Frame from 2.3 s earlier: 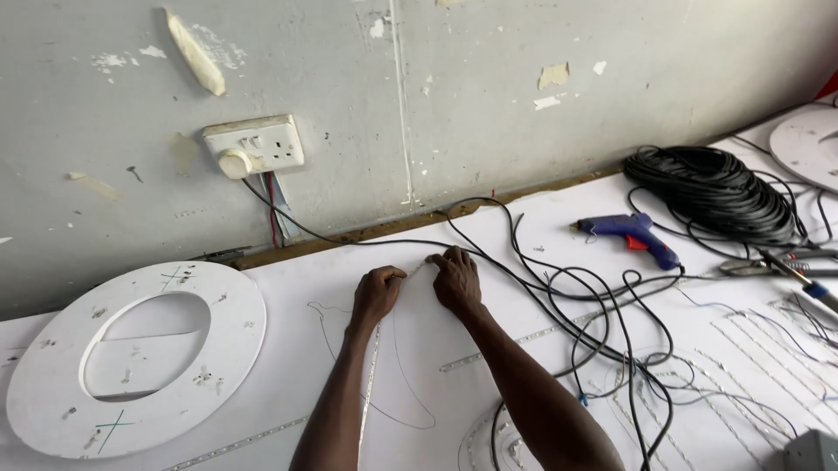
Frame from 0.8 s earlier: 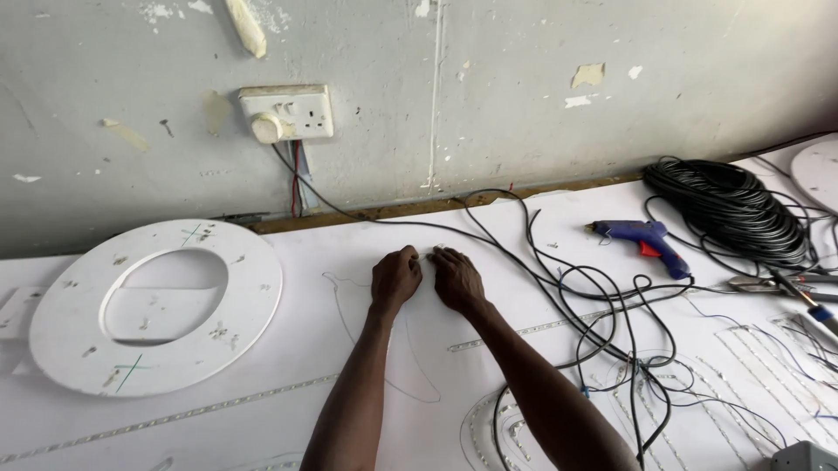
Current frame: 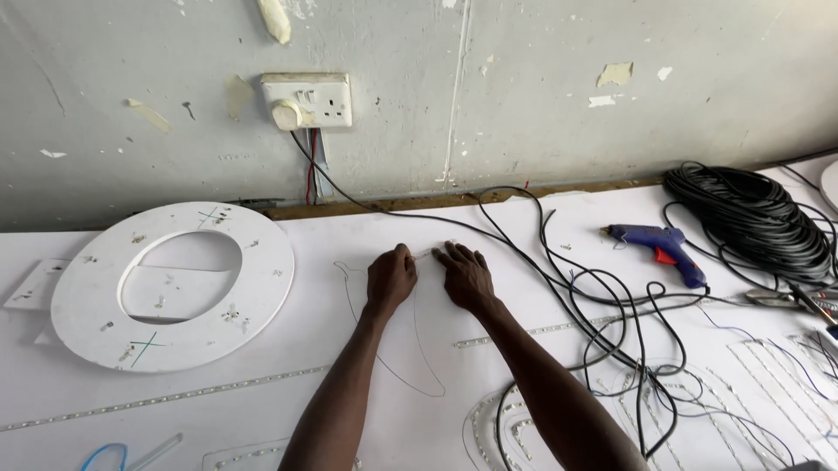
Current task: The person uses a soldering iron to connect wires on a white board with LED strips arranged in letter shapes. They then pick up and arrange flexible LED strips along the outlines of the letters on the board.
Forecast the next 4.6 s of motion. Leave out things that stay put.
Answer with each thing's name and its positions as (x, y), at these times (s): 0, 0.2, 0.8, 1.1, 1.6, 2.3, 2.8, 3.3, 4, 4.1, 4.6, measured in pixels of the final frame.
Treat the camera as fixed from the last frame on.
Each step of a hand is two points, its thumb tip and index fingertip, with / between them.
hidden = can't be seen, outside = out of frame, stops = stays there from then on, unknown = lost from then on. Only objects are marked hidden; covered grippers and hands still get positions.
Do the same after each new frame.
flexible white LED strip: (422, 256) (421, 257) (422, 260) (416, 259) (417, 267) (418, 270) (415, 280) (412, 301) (411, 310) (410, 314) (415, 323)
left hand: (410, 259)/(409, 266) (408, 266)/(411, 262) (410, 271)/(414, 266) (405, 272)/(411, 265) (412, 279)/(415, 273) (412, 282)/(413, 279) (411, 303)/(409, 291) (407, 323)/(407, 314) (410, 345)/(409, 332) (414, 348)/(410, 331) (423, 348)/(412, 328)
right hand: (452, 272)/(435, 252) (450, 272)/(431, 252) (447, 268)/(428, 254) (447, 267)/(426, 259) (437, 269)/(420, 259) (438, 278)/(418, 267) (432, 275)/(417, 266) (410, 275)/(415, 261) (409, 273)/(413, 258) (408, 273)/(414, 257) (429, 318)/(409, 303)

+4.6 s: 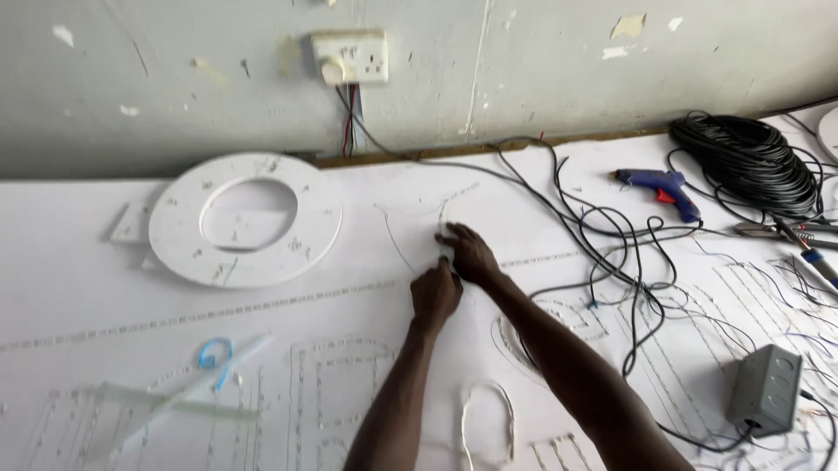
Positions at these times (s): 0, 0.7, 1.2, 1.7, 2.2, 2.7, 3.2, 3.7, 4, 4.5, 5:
flexible white LED strip: (444, 254) (448, 273) (450, 277) (462, 288) (470, 330) (443, 357) (426, 380) (429, 377) (438, 372) (424, 377) (447, 358)
left hand: (452, 273)/(442, 258) (455, 287)/(460, 300) (458, 292)/(456, 293) (484, 313)/(476, 303) (488, 336)/(470, 310) (448, 322)/(457, 337) (414, 339)/(434, 367) (406, 314)/(413, 306) (507, 349)/(499, 331) (479, 338)/(468, 318) (445, 335)/(448, 335)
right hand: (456, 250)/(438, 238) (460, 254)/(435, 252) (440, 265)/(445, 258) (452, 276)/(444, 266) (464, 288)/(445, 272) (463, 281)/(447, 267) stops

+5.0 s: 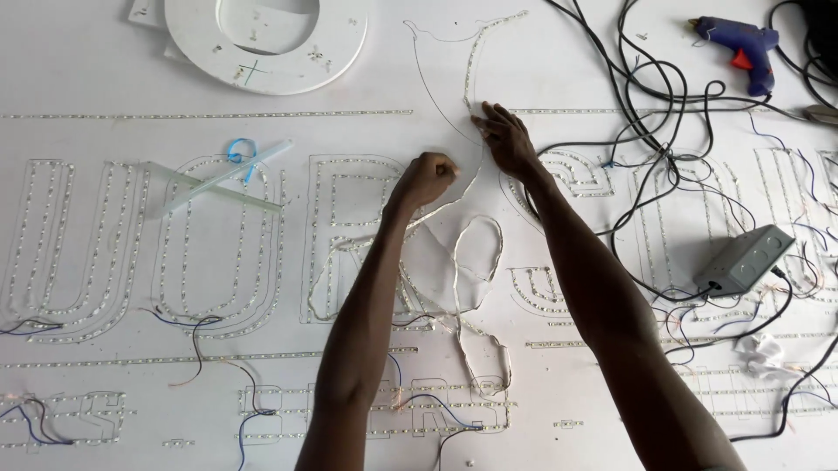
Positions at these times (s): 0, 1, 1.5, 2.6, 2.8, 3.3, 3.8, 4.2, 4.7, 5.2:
flexible white LED strip: (452, 203) (422, 207) (414, 205) (472, 153) (483, 153) (472, 136) (475, 136) stops
left hand: (454, 179)/(457, 180) (407, 215)/(410, 217) (402, 210)/(398, 220) (469, 151)/(467, 155) (481, 154)/(477, 162) (465, 131)/(459, 140) (467, 132)/(464, 139) (466, 137)/(462, 144) (473, 136)/(461, 138) (473, 136)/(462, 140)
right hand: (485, 131)/(467, 116) (490, 123)/(468, 111) (495, 126)/(470, 111) (485, 131)/(474, 120) (488, 131)/(478, 126) (487, 134)/(478, 131) (482, 139)/(478, 130) (486, 136)/(486, 134) (483, 139)/(490, 142) (489, 147)/(485, 146)

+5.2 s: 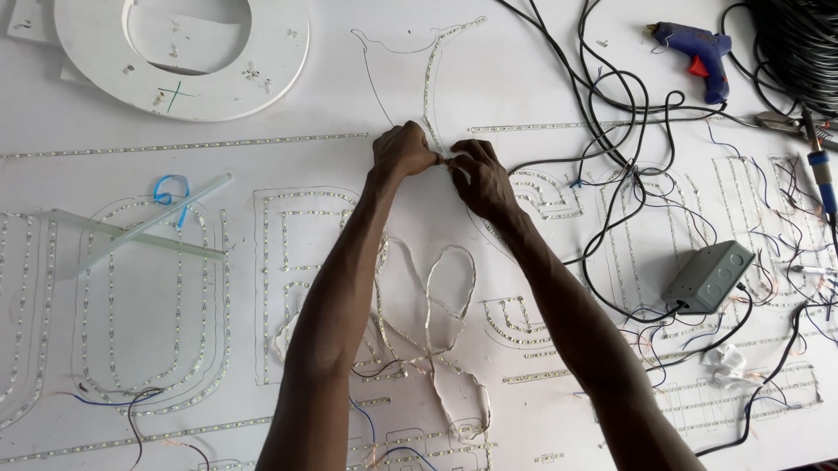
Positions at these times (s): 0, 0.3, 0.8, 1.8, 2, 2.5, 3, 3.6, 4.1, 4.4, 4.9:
flexible white LED strip: (443, 160) (441, 156) (431, 156) (423, 144) (419, 143) (397, 131) (320, 123) (417, 141) (404, 122) (401, 114) (399, 109)
left hand: (436, 155)/(425, 159) (429, 153)/(422, 154) (419, 156)/(412, 157) (411, 131)/(405, 129) (413, 131)/(403, 126) (389, 127)/(385, 116) (200, 108)/(199, 104) (423, 133)/(429, 138) (396, 95)/(396, 95) (394, 90)/(383, 101) (391, 86)/(384, 101)
right hand: (454, 168)/(449, 167) (464, 172)/(447, 155) (463, 175)/(445, 169) (460, 177)/(442, 157) (457, 169)/(433, 155) (447, 163)/(419, 149) (447, 160)/(422, 144) (446, 167)/(435, 156) (449, 167)/(426, 145) (450, 169)/(427, 145) (452, 162)/(431, 135)

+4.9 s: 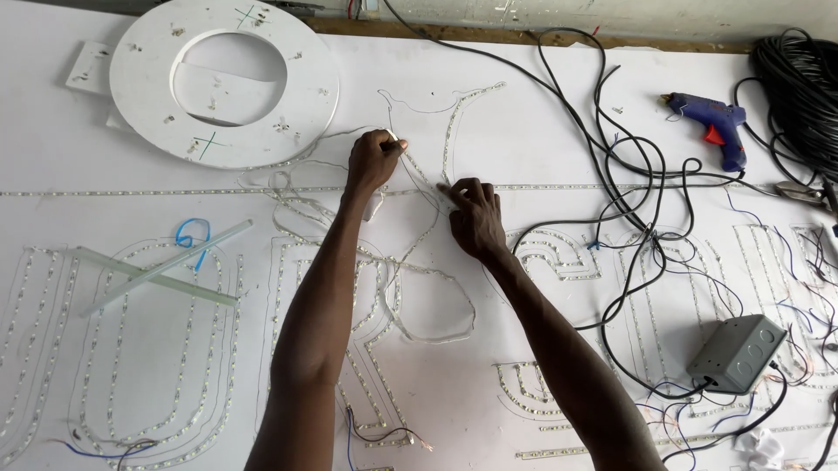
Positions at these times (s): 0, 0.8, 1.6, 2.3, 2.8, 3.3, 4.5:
flexible white LED strip: (411, 162) (406, 154) (405, 156) (406, 157) (406, 156) (403, 153) (390, 121)
left hand: (405, 141)/(398, 155) (397, 133)/(390, 146) (401, 135)/(391, 145) (402, 134)/(392, 145) (403, 138)/(393, 142) (404, 135)/(395, 141) (388, 104)/(383, 110)
right hand: (460, 215)/(441, 188) (460, 214)/(443, 205) (453, 202)/(434, 185) (451, 204)/(440, 199) (450, 201)/(432, 184) (436, 186)/(419, 176) (407, 151)/(395, 146)

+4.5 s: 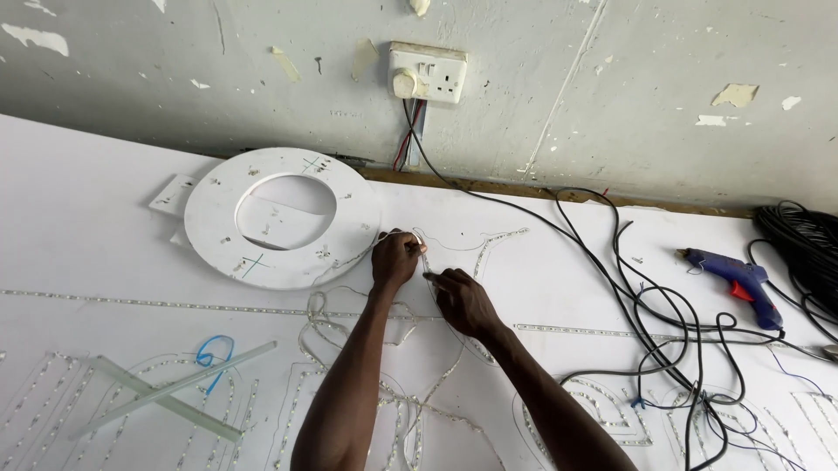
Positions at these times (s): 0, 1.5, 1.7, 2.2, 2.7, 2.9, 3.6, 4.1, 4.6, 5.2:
flexible white LED strip: (426, 262) (423, 237) (423, 234) (421, 232) (418, 234) (419, 235) (417, 238) (397, 231) (404, 223) (419, 233)
left hand: (423, 246)/(418, 251) (431, 240)/(419, 235) (426, 234)/(419, 234) (409, 234)/(413, 224) (411, 228)/(416, 227) (412, 227)/(415, 227) (412, 245)/(420, 232) (367, 241)/(370, 239) (408, 196)/(406, 193) (419, 230)/(419, 228)
right hand: (441, 291)/(429, 285) (427, 271)/(420, 260) (426, 268)/(421, 256) (428, 268)/(421, 251) (428, 269)/(426, 236) (429, 268)/(428, 232) (428, 262)/(423, 241) (428, 261)/(428, 241) (426, 256)/(426, 241) (416, 235)/(417, 243)

